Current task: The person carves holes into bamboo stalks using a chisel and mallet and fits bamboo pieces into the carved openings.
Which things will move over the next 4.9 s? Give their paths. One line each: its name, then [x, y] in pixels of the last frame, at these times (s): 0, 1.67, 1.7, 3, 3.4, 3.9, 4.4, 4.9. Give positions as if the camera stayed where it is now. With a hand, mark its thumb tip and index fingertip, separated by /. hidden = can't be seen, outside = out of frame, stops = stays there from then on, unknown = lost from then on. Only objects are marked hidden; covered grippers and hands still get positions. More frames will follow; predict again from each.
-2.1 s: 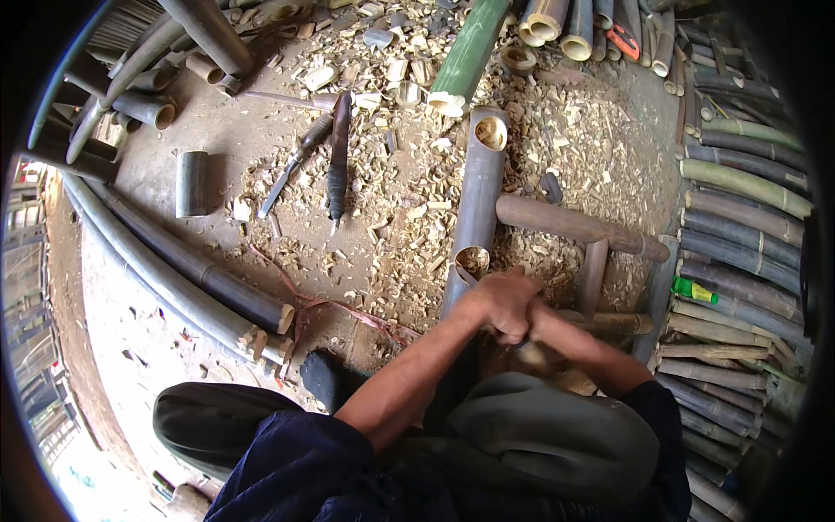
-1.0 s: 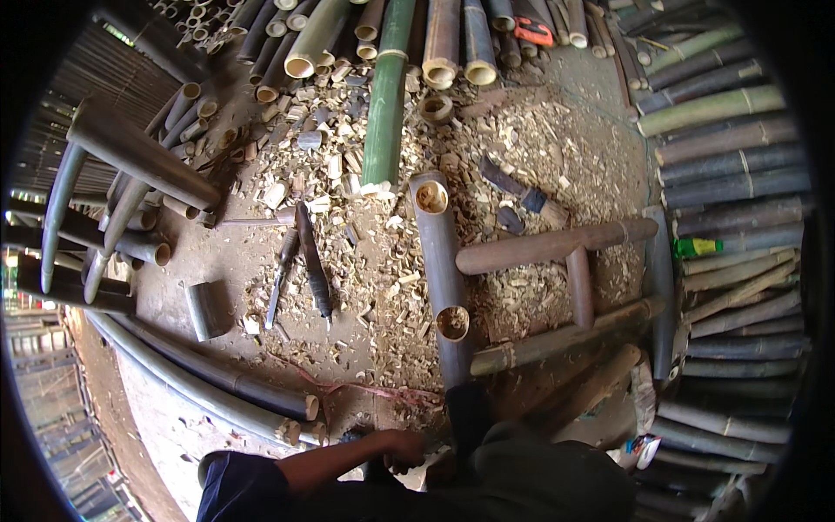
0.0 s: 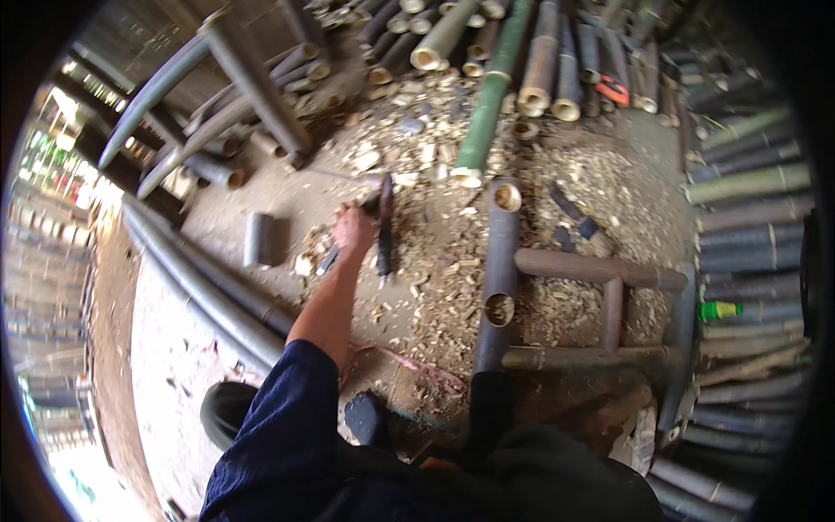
chisel with dark wooden handle: [347, 232] [548, 341] [547, 341] [561, 289] [559, 298] [541, 321] [464, 297] [452, 293]
frayed pale bamboo mallet: [603, 420] [620, 365] [628, 367] [649, 324] [628, 309] [585, 310] [615, 336] [469, 231]
left hand: [372, 215]/[365, 203] [558, 353]/[554, 338] [558, 354]/[555, 338] [582, 304]/[565, 307] [563, 314]/[561, 310] [548, 328]/[562, 318] [466, 254]/[469, 255] [457, 258]/[465, 263]
right hand: [594, 420]/[611, 427] [582, 419]/[635, 372] [584, 420]/[640, 377] [608, 361]/[658, 324] [601, 365]/[658, 306] [574, 376]/[616, 304] [604, 414]/[648, 331] [527, 308]/[489, 207]

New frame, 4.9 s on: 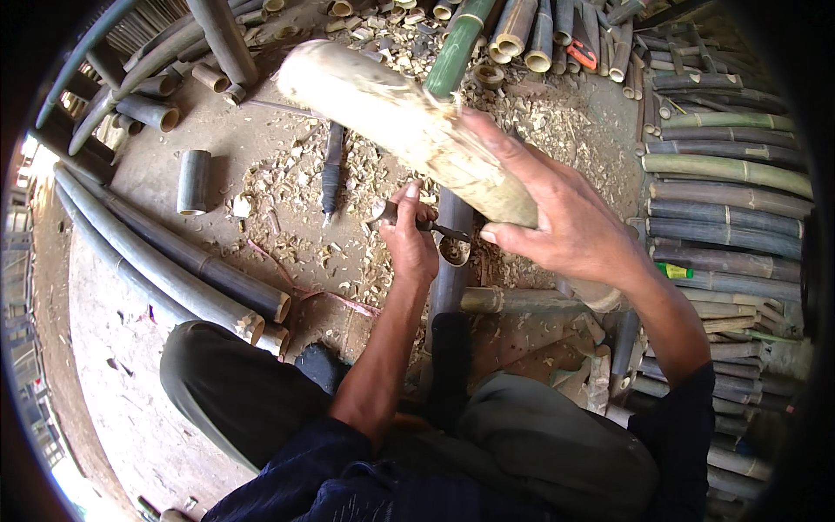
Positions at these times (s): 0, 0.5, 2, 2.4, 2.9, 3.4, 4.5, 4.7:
chisel with dark wooden handle: [417, 222] [421, 228] hidden [437, 240] [428, 235] hidden [433, 222] [430, 225]
frayed pale bamboo mallet: [444, 150] [415, 167] [471, 222] [485, 185] [454, 176] [454, 229] [482, 192] [468, 183]
left hand: [410, 189]/[418, 195] [411, 206]/[411, 209] [486, 212]/[479, 200] [465, 236]/[474, 234] [446, 230]/[457, 227] [455, 227]/[457, 213] [443, 200]/[445, 211] [444, 207]/[448, 210]
right hand: [505, 238]/[472, 124] [501, 247]/[446, 151] [523, 280]/[493, 197] [538, 270]/[520, 169] [516, 267]/[485, 173] [522, 283]/[464, 211] [537, 275]/[524, 175] [531, 274]/[519, 170]

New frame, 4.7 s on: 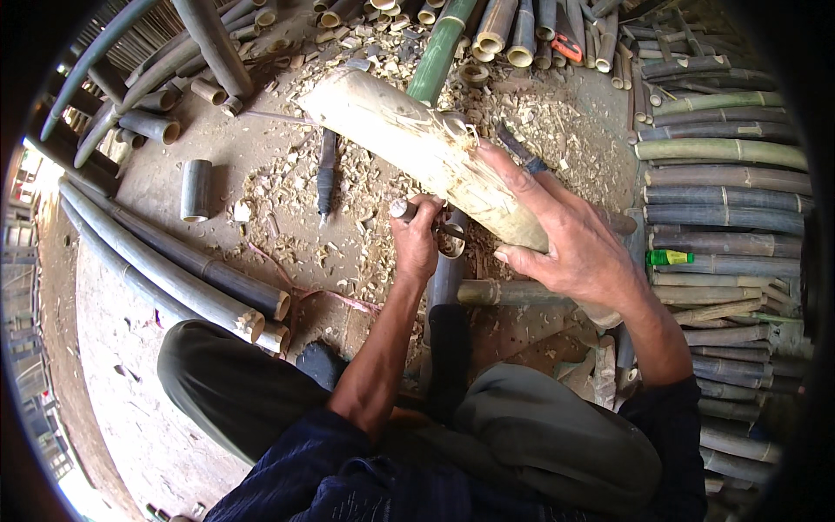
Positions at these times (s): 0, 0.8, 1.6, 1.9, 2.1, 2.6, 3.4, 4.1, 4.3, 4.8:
chisel with dark wooden handle: [421, 219] [446, 224] [507, 244] [492, 230] [504, 241] [501, 234] [502, 244] [508, 199] [501, 209] [500, 218]
frayed pale bamboo mallet: [446, 170] [486, 201] [540, 193] [572, 187] [535, 201] [533, 203] [578, 202] [574, 290] [575, 297] [589, 266]
left hand: [434, 200]/[438, 203] [463, 210]/[463, 216] [535, 242]/[524, 238] [520, 222]/[504, 227] [529, 248]/[523, 239] [530, 242]/[521, 234] [529, 249]/[523, 241] [539, 213]/[526, 217] [536, 221]/[521, 222] [527, 239]/[511, 238]
right hand: [516, 256]/[493, 152] [524, 271]/[509, 179] [554, 274]/[572, 185] [557, 287]/[593, 209] [542, 281]/[566, 197] [540, 286]/[569, 207] [545, 289]/[591, 222] [549, 345]/[591, 306] [551, 346]/[588, 313] [569, 295]/[613, 267]

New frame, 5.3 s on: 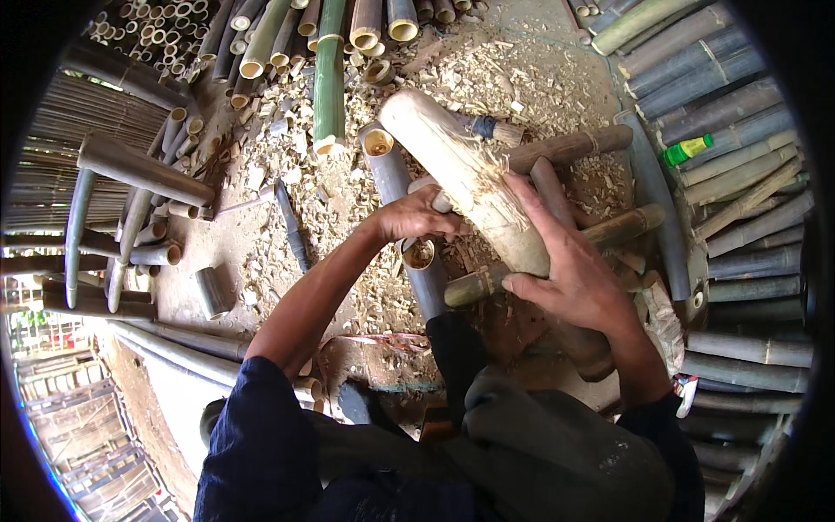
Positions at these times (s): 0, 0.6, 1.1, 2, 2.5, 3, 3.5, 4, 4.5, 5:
chisel with dark wooden handle: [431, 215] [469, 269] [469, 249] [434, 277] [459, 276] [418, 215] [446, 283] [361, 248] [360, 260] [384, 301]
frayed pale bamboo mallet: [489, 206] [542, 216] [565, 251] [456, 288] [554, 269] [422, 221] [329, 259] [493, 241] [610, 296] [617, 293]
green bamboo pole: [329, 63] [329, 63] [329, 63] [329, 63] [329, 63] [329, 63] [329, 63] [329, 63] [329, 63] [328, 29]
left hand: [462, 226]/[468, 207] [502, 278]/[498, 261] [499, 251]/[494, 243] [472, 282]/[468, 268] [486, 285]/[486, 269] [454, 216]/[455, 212] [486, 272]/[481, 252] [374, 220]/[377, 221] [408, 248]/[374, 252] [353, 138]/[316, 151]
right hand: [514, 280]/[520, 173] [531, 305]/[564, 209] [546, 320]/[598, 255] [493, 341]/[515, 260] [535, 351]/[589, 276] [494, 299]/[527, 197] [475, 312]/[461, 207] [519, 295]/[561, 222] [585, 311]/[624, 306] [519, 247]/[530, 214]

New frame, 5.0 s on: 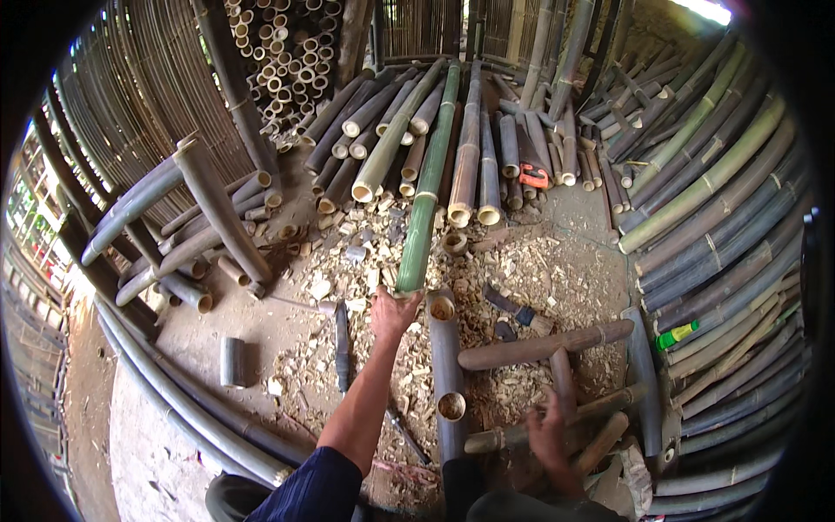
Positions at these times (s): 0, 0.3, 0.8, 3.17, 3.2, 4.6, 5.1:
green bamboo pole: [428, 189] [417, 187] [418, 284] [543, 289] [546, 285] [493, 245] [440, 286]
left hand: [419, 296]/[381, 293] [407, 290]/[389, 294] [351, 446]/[401, 448] [480, 416]/[478, 364] [482, 416]/[480, 364] [454, 467]/[414, 431] [437, 506]/[411, 482]
right hand: [527, 415]/[541, 390] [473, 412]/[482, 386] [452, 326]/[436, 330] [475, 399]/[479, 347] [479, 400]/[483, 347] [455, 293]/[440, 260] [437, 297]/[430, 294]

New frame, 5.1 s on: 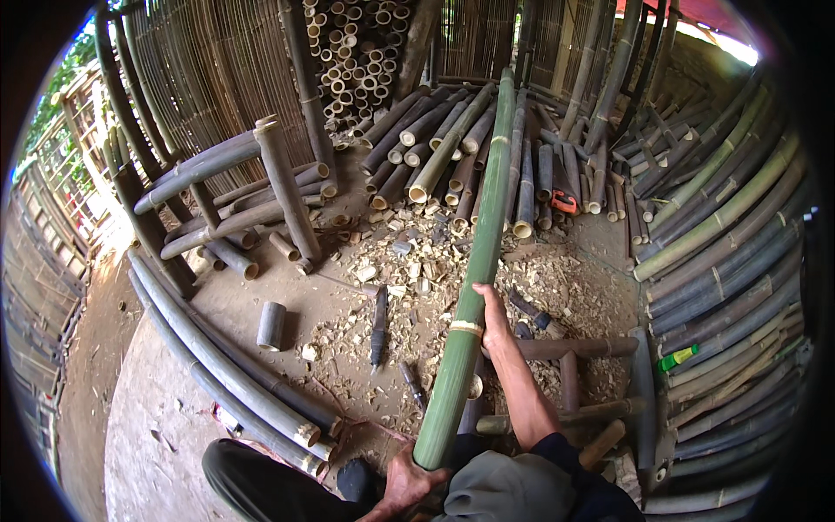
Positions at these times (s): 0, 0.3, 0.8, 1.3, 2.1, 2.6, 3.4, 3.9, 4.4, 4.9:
curved carving knife with wrapped handle: [535, 313] [535, 313] [535, 316] [533, 326] [497, 397] [491, 404] [479, 416] [477, 406] [480, 405] [485, 418]
green bamboo pole: [480, 274] [475, 273] [471, 196] [456, 241] stops
left hand: [449, 471]/[426, 450] [451, 447]/[428, 435] [463, 282]/[425, 269] [556, 375]/[541, 340] [520, 419]/[545, 385] [498, 366]/[488, 322] [497, 438]/[534, 398] [499, 434]/[525, 399] [511, 430]/[522, 387] [449, 452]/[445, 421]
right hand: [476, 285]/[469, 284] [473, 275]/[468, 282] [540, 335]/[543, 306] [532, 343]/[548, 332] [521, 408]/[522, 399] [503, 364]/[499, 359] [502, 454]/[492, 438] [496, 445]/[488, 427] [500, 433]/[493, 419] [482, 407]/[464, 413]

